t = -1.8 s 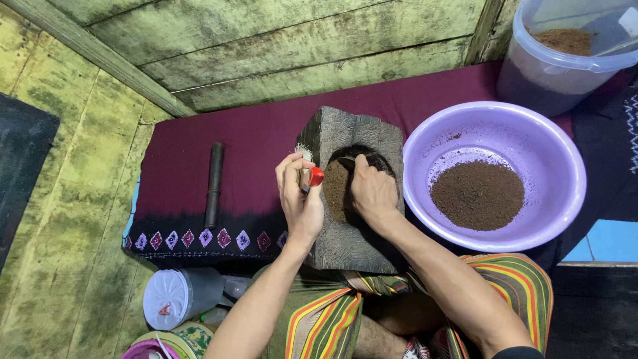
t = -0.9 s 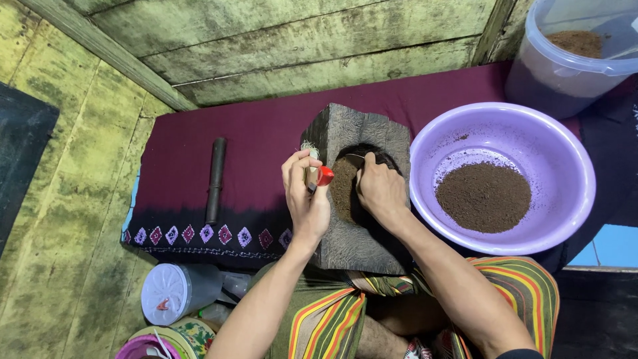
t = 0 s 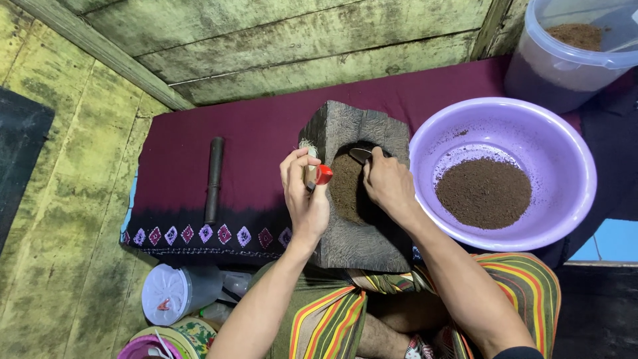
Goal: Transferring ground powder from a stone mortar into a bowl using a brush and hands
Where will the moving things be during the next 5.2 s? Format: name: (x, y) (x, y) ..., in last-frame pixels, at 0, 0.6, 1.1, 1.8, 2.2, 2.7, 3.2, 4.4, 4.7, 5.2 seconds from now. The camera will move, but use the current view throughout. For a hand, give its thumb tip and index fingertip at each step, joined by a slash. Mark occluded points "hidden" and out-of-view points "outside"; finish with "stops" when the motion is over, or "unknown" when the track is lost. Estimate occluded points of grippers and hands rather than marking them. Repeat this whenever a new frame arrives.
metal spoon: (364, 155) (361, 165) (358, 156) (356, 161) (342, 181) (357, 160) (341, 196) (357, 164) (350, 164) (359, 170)
right hand: (368, 165)/(374, 166) (370, 179)/(375, 171) (376, 175)/(374, 164) (366, 171)/(369, 168) (358, 184)/(352, 178) (368, 167)/(371, 167) (347, 198)/(348, 192) (364, 169)/(369, 170) (354, 170)/(359, 172) (366, 176)/(370, 176)

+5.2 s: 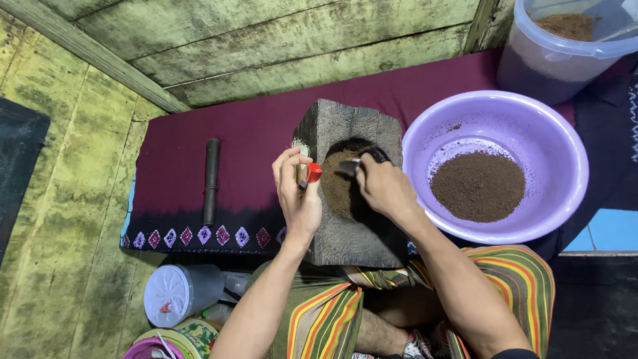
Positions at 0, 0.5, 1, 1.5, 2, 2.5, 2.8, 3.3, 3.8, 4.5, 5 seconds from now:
metal spoon: (352, 167) (347, 156) (352, 163) (350, 155) (356, 159) (332, 176) (352, 198) (341, 164) (355, 184) (358, 184) (349, 164)
right hand: (359, 172)/(363, 172) (354, 163)/(359, 165) (357, 169)/(363, 170) (355, 160)/(360, 165) (361, 165)/(367, 168) (335, 182)/(341, 181) (368, 192)/(366, 204) (359, 179)/(351, 161) (373, 179)/(352, 177) (375, 178)/(361, 176) (369, 170)/(360, 163)

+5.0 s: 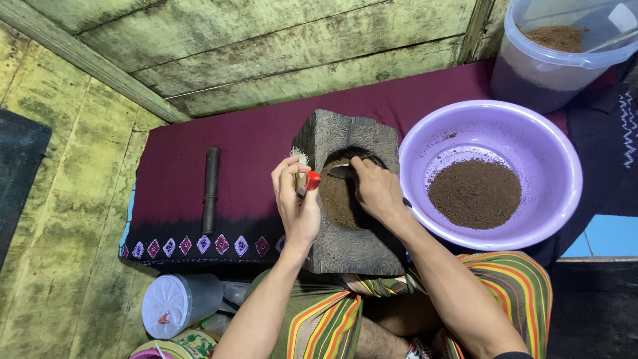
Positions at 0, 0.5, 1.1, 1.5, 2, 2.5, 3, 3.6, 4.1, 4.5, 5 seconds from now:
metal spoon: (345, 171) (346, 199) (336, 174) (346, 192) (343, 190) (344, 165) (346, 167) (346, 172) (335, 174) (343, 187) (331, 183)
right hand: (365, 177)/(356, 170) (358, 197)/(347, 198) (344, 180)/(343, 178) (365, 192)/(349, 189) (364, 189)/(343, 188) (358, 173)/(354, 168) (356, 172)/(356, 171) (354, 178)/(356, 177) (341, 181)/(341, 178) (355, 189)/(352, 186) (339, 188)/(339, 185)

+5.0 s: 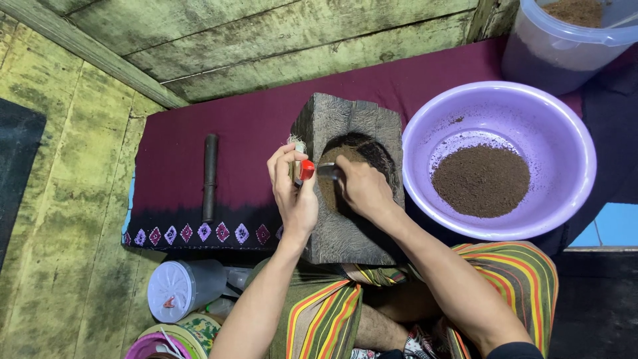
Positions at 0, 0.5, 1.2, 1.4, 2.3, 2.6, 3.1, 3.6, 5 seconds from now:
paintbrush with red-tipped handle: (299, 162) (301, 162) (301, 161) (302, 161) (301, 161) (302, 161) (301, 162) (301, 163) (306, 187)
metal spoon: (332, 171) (348, 157) (346, 184) (349, 153) (343, 170) (344, 175) (332, 177) (363, 148) (367, 191)
left hand: (313, 167)/(307, 160) (314, 167)/(308, 158) (315, 165)/(309, 158) (316, 165)/(309, 158) (315, 165)/(309, 159) (316, 165)/(309, 158) (317, 164)/(309, 157) (317, 164)/(306, 161) (312, 187)/(313, 185)
right hand: (341, 176)/(340, 172) (359, 162)/(358, 160) (360, 185)/(350, 180) (356, 157)/(359, 157) (361, 172)/(351, 166) (356, 179)/(349, 173) (344, 181)/(342, 178) (383, 152)/(375, 144) (369, 201)/(374, 199)

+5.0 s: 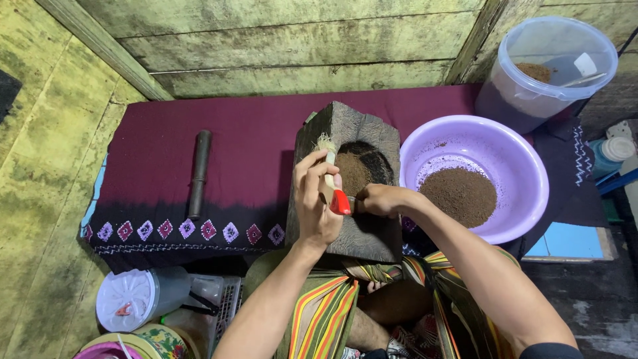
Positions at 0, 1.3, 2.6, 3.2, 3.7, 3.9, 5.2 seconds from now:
paintbrush with red-tipped handle: (331, 175) (382, 171) (368, 154) (295, 156) (280, 154) (281, 153) (286, 152)
metal spoon: (356, 200) (441, 182) (467, 177) (375, 159) (343, 189) (344, 168) (360, 195)
left hand: (336, 176)/(338, 173) (399, 179)/(401, 169) (381, 161)/(381, 152) (302, 146)/(292, 145) (289, 140)/(283, 143) (288, 139)/(283, 143) (294, 138)/(289, 143)
right hand: (359, 209)/(361, 210) (446, 187)/(448, 191) (473, 186)/(474, 177) (386, 164)/(384, 159) (350, 190)/(350, 191) (355, 172)/(354, 170) (371, 194)/(368, 199)

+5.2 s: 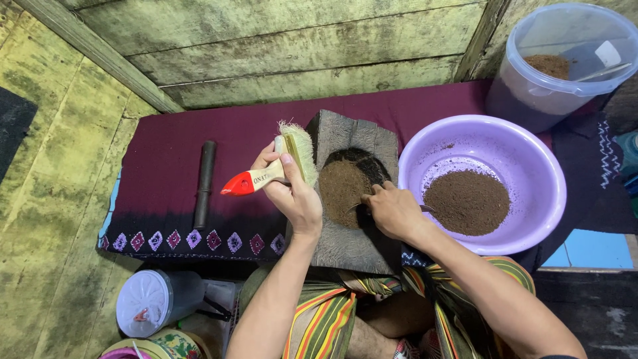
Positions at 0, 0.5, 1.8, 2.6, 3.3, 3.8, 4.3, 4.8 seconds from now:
paintbrush with red-tipped handle: (279, 170) (325, 171) (352, 161) (295, 149) (305, 150) (298, 149) stops
metal spoon: (365, 203) hidden (474, 189) (358, 154) (339, 190) (348, 169) (347, 177) (336, 200)
left hand: (287, 155)/(282, 160) (343, 167)/(334, 158) (368, 165)/(366, 155) (303, 144)/(301, 142) (316, 146)/(304, 131) (312, 144)/(296, 133) stops
right hand: (376, 201)/(374, 206) (391, 188)/(392, 181) (492, 189)/(498, 180) (372, 169)/(367, 161) (359, 189)/(344, 186) (356, 176)/(356, 172) (360, 187)/(356, 175) (351, 200)/(341, 198)

